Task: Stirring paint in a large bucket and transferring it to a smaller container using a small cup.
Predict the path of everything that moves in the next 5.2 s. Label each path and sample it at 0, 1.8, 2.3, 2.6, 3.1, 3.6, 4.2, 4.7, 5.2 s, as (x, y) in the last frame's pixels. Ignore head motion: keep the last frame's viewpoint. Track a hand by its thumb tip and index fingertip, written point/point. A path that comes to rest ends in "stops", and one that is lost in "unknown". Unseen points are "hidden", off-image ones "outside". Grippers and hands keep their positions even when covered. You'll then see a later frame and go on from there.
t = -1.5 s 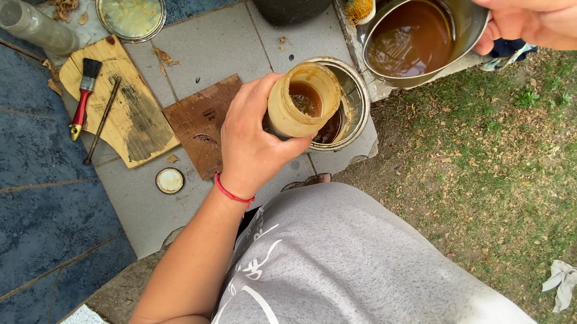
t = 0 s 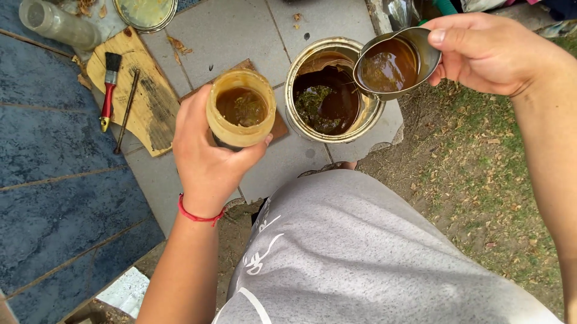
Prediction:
paint-stained glass jar: (241, 110) (350, 116) (341, 136) (317, 144) (222, 128) (226, 124) stops
small silver tin cup: (397, 63) hidden hidden hidden (190, 138) (193, 132) stops
left hand: (266, 136)/(231, 88) (359, 146)/(335, 84) (358, 176)/(329, 111) (334, 182)/(293, 123) (236, 145)/(193, 121) (242, 133)/(206, 114) (195, 153)/(168, 130) (133, 140)/(118, 130) (130, 144)/(134, 139)

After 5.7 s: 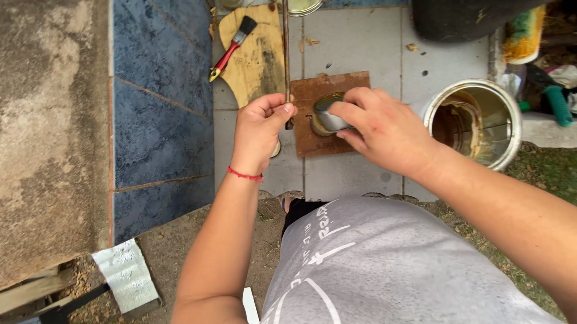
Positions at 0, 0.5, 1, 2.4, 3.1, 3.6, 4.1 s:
small silver tin cup: (331, 112) (333, 115) (335, 117) (342, 106) (337, 101) (344, 105) (344, 103)
thin dark stirring stick: (287, 54) (364, 62) (336, 82) (399, 170) (361, 170) (365, 167) (381, 164)
left hand: (289, 107)/(289, 97) (343, 114)/(349, 109) (320, 129)/(328, 98) (335, 127)/(323, 99) (332, 123)/(312, 93) (336, 124)/(324, 96) (336, 122)/(327, 95)
right hand: (344, 134)/(333, 107) (345, 134)/(332, 89) (340, 133)/(332, 98) (409, 198)/(395, 194) (366, 194)/(360, 190) (371, 190)/(365, 189) (385, 187)/(378, 187)

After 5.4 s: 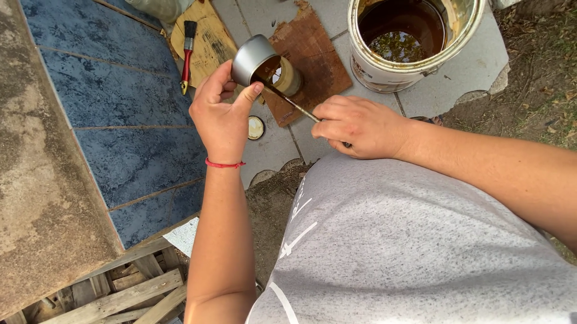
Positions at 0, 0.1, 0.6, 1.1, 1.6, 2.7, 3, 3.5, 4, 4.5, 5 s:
right hand: (327, 134)/(319, 134) (330, 133)/(318, 131) (330, 129)/(320, 128) (323, 133)/(321, 130) (325, 134)/(325, 131) (325, 134)/(325, 129) (326, 138)/(327, 134) (327, 132)/(326, 128) (326, 133)/(327, 129) (322, 137)/(324, 137) (329, 135)/(332, 133)

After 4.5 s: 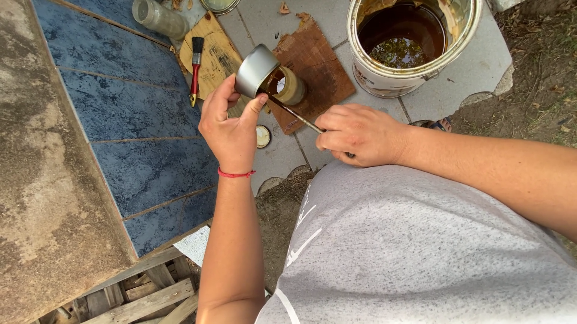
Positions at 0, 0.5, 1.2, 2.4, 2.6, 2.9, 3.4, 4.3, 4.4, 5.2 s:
thin dark stirring stick: (305, 122) (310, 114) (313, 120) (304, 120) (311, 111) (304, 120) (301, 120) (307, 117) (309, 117) (312, 117)

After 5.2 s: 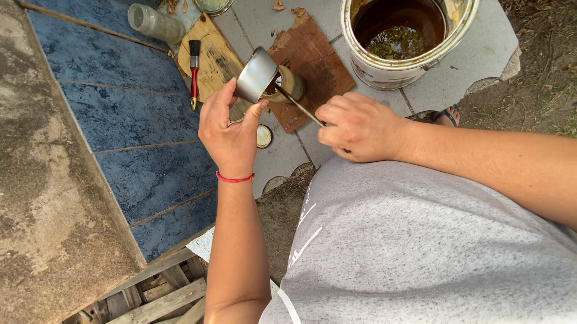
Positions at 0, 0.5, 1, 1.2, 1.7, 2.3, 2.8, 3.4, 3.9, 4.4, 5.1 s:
small silver tin cup: (256, 76) (255, 76) (251, 77) (254, 76) (251, 75) (247, 74) (243, 81) (236, 78) (246, 97) (250, 97) (248, 111)
thin dark stirring stick: (309, 115) (304, 118) (313, 118) (313, 111) (310, 116) (306, 116) (314, 111) (319, 102) (330, 102) (310, 110) (312, 116)
left hand: (265, 99)/(231, 82) (264, 102)/(228, 83) (260, 102)/(225, 84) (264, 101)/(228, 83) (263, 101)/(227, 82) (259, 100)/(221, 84) (254, 107)/(219, 92) (240, 102)/(210, 85) (246, 121)/(219, 102) (253, 121)/(224, 104) (254, 133)/(221, 119)
right hand: (329, 139)/(334, 136) (327, 142)/(332, 140) (335, 141)/(344, 140) (331, 133)/(340, 135) (333, 139)/(341, 139) (331, 141)/(340, 141) (336, 136)/(343, 132) (344, 128)/(347, 132) (373, 118)/(361, 130) (340, 123)/(338, 129) (338, 131)/(343, 138)

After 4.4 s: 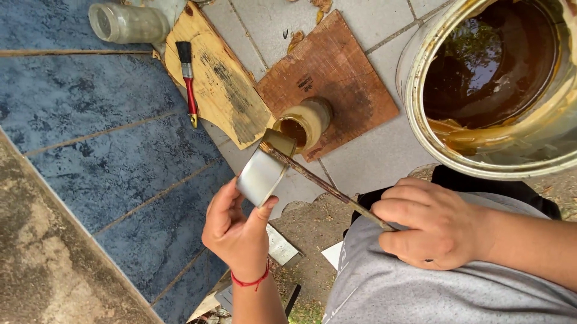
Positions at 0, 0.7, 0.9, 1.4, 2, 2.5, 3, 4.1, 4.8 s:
small silver tin cup: (265, 167) (263, 182) (261, 182) (258, 188) (256, 186) (250, 186) (258, 189) (258, 173) (264, 167)
thin dark stirring stick: (347, 202) (345, 192) (350, 192) (355, 196) (354, 211) (356, 198) (364, 193) (368, 179) (351, 208)
left hand: (271, 200)/(233, 183) (274, 212)/(232, 199) (272, 210)/(229, 198) (261, 211)/(224, 199) (260, 209)/(223, 197) (258, 209)/(216, 198) (256, 207)/(221, 197) (263, 204)/(223, 184) (268, 194)/(235, 176)
right hand: (390, 237)/(386, 238) (382, 226)/(388, 234) (388, 230)/(394, 232) (394, 226)/(403, 236) (395, 242)/(401, 242) (398, 231)/(399, 236) (405, 228)/(408, 234) (407, 212)/(419, 230) (374, 233)/(359, 234)

